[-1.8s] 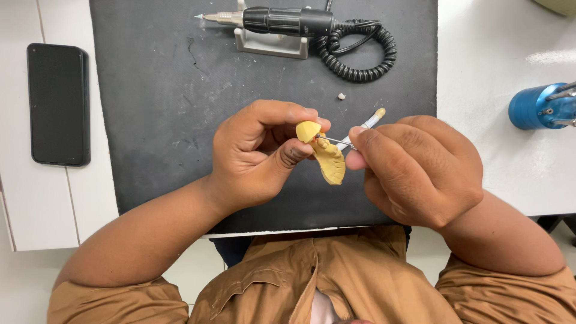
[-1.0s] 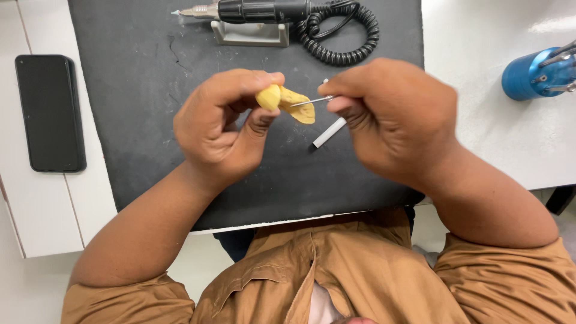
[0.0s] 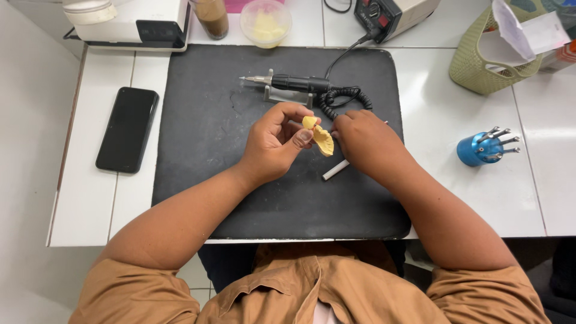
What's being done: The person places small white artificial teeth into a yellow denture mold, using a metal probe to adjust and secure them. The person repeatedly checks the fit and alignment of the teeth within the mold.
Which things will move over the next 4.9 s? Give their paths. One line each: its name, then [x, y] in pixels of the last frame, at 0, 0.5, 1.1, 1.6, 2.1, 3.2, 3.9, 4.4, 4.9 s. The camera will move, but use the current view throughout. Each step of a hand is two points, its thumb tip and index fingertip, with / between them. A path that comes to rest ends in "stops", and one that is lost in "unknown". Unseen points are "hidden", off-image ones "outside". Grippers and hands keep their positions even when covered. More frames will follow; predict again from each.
yellow dental model: [320, 136] [314, 141] [314, 137] [328, 156] [327, 151] [322, 148] [318, 142] [318, 143] [321, 148]
small white artificial tooth: [332, 127] [328, 120] [326, 119] [329, 140] [326, 141] [326, 141] [325, 137] [327, 139] [330, 144]
left hand: [309, 133]/[309, 117] [304, 139]/[304, 122] [305, 131]/[308, 110] [316, 157]/[321, 136] [318, 155]/[319, 133] [317, 155]/[319, 135] [317, 152]/[317, 132] [319, 154]/[320, 132] [321, 157]/[324, 136]
right hand: [337, 135]/[339, 131] [332, 122]/[333, 115] [335, 127]/[333, 114] [333, 151]/[335, 140] [333, 147]/[330, 139] [328, 146]/[333, 141] [327, 145]/[329, 137] [328, 146]/[331, 138] [331, 153]/[336, 143]

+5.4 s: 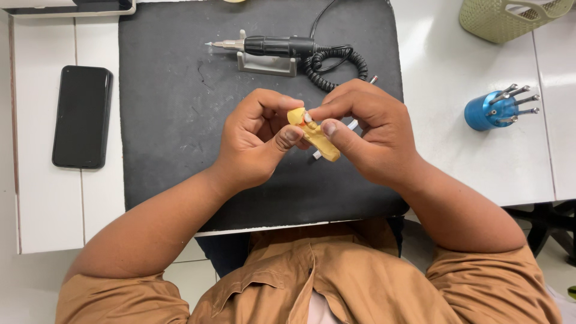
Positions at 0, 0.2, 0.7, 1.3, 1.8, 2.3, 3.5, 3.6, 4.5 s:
yellow dental model: [315, 136] [318, 147] [315, 140] [317, 152] [316, 154] [317, 144] [324, 146] [320, 148] [326, 139]
small white artificial tooth: [307, 117] [314, 129] [309, 122] [313, 131] [313, 134] [312, 126] hidden hidden [306, 131]
left hand: [297, 134]/[298, 108] [303, 145]/[306, 120] [298, 136]/[300, 111] [299, 140]/[306, 119] [301, 141]/[309, 119] [302, 141]/[304, 119] [311, 169]/[296, 137] [309, 166]/[296, 140] [304, 155]/[293, 125]
right hand: [326, 128]/[317, 119] [322, 132]/[323, 128] [327, 116]/[318, 120] [324, 131]/[322, 132] [321, 135]/[322, 134] [318, 130]/[319, 127] [325, 152]/[336, 148] [323, 154]/[333, 150] [320, 146]/[327, 119]

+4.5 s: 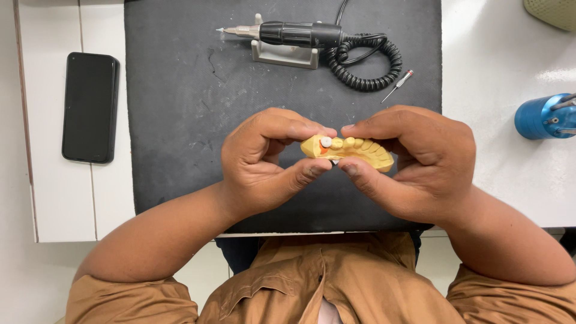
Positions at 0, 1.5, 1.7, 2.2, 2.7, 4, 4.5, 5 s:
yellow dental model: [348, 151] [331, 155] [330, 151] [335, 154] [341, 170] [347, 162] [345, 160] [350, 173]
small white artificial tooth: [326, 141] [341, 151] [341, 148] [349, 142] [345, 148] [344, 142] [344, 144] [349, 157]
left hand: [322, 169]/[312, 134] [327, 172]/[328, 140] [328, 168]/[329, 136] [323, 166]/[323, 136] [321, 170]/[320, 143] [330, 165]/[330, 135] [333, 163]/[332, 133] [334, 171]/[341, 141]
right hand: [341, 159]/[352, 128] [338, 155]/[347, 146] [337, 152]/[349, 142] [349, 146]/[357, 134] [350, 157]/[348, 151] [356, 145]/[355, 144] [354, 144]/[356, 142] [362, 155]/[363, 152]

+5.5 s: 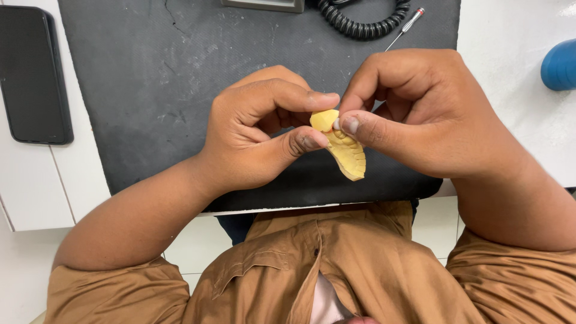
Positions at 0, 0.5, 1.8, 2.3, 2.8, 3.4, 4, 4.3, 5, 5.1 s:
yellow dental model: [342, 146] [338, 146] [323, 123] [322, 147] [310, 112] [296, 93] [319, 119] [320, 115] [318, 126] [318, 127]
small metal probe driver: [403, 31] [403, 31] [403, 31] [403, 31] [403, 31] [403, 31] [421, 42] [373, 82] [365, 111] [365, 117]
small white artificial tooth: [337, 124] [332, 121] [375, 80] [342, 91] [343, 100] stops
left hand: [318, 143]/[326, 108] [313, 138]/[318, 108] [299, 121]/[297, 92] [294, 136]/[307, 107] [286, 94]/[302, 64] [278, 70]/[300, 39] [304, 93]/[332, 68] [304, 89]/[331, 63] [303, 102]/[337, 74] [305, 104]/[338, 75]
right hand: [345, 122]/[349, 123] [344, 126]/[341, 119] [374, 80]/[387, 79] [353, 93]/[357, 85] [395, 71]/[387, 57] [422, 31]/outside [437, 53]/[449, 31] [381, 85]/[406, 63] [378, 127]/[400, 110] [375, 134]/[411, 105]

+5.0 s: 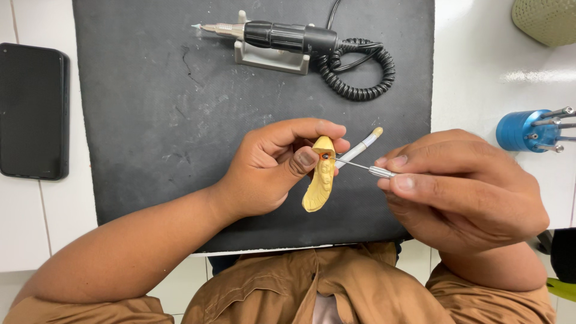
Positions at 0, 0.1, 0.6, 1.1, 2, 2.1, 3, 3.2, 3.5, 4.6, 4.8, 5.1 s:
yellow dental model: [322, 176] [322, 176] [325, 179] [328, 179] [327, 160] [326, 161] [327, 162] [328, 161] [331, 159] [329, 161] [331, 168] [329, 174]
small metal probe driver: [369, 168] [369, 173] [363, 180] [358, 177] [355, 146] [354, 147] [350, 151] [343, 149] [334, 164] [351, 151] [351, 152] [338, 151]
left hand: [312, 155]/[338, 130] [313, 157]/[340, 132] [317, 160]/[342, 136] [319, 162]/[342, 134] [318, 158]/[317, 131] [317, 158]/[317, 131] [321, 164]/[320, 139] [328, 156]/[334, 147] [328, 160]/[341, 158] [310, 157]/[313, 133] [311, 158]/[316, 135] [311, 154]/[322, 131]
right hand: [378, 181]/[400, 172] [375, 187]/[410, 169] [368, 193]/[395, 181] [357, 189]/[386, 180] [357, 148]/[356, 130] [354, 146]/[355, 135] [354, 141]/[365, 150] [352, 147]/[352, 151] [337, 163]/[328, 177] [349, 167]/[368, 143] [351, 166]/[375, 152] [361, 164]/[379, 161]

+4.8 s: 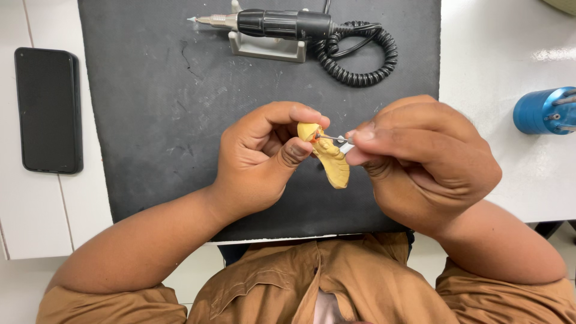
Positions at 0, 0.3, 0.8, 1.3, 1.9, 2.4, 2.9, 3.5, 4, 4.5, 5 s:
yellow dental model: [328, 156] [325, 162] [322, 157] [322, 160] [323, 172] [320, 171] [320, 171] [316, 158] [258, 110] [274, 96] [324, 146]
small metal probe driver: [347, 139] [334, 139] [341, 140] [345, 146] [351, 158] [385, 130] [381, 103] [385, 88] [340, 90] [319, 109] [326, 115]
left hand: [307, 146]/[312, 123] [306, 142]/[318, 119] [309, 138]/[315, 115] [309, 140]/[317, 116] [316, 147]/[324, 125] [313, 146]/[324, 124] [314, 145]/[326, 122] [309, 134]/[330, 113] [234, 90]/[248, 64] [253, 74]/[263, 48] [305, 135]/[315, 107]
right hand: [347, 153]/[369, 137] [357, 150]/[370, 146] [337, 153]/[364, 138] [335, 157]/[362, 148] [360, 171]/[381, 170] [401, 135]/[435, 110] [407, 94]/[425, 71] [414, 82]/[429, 69] [344, 97]/[362, 101] [324, 119]/[335, 117] [349, 130]/[353, 118]

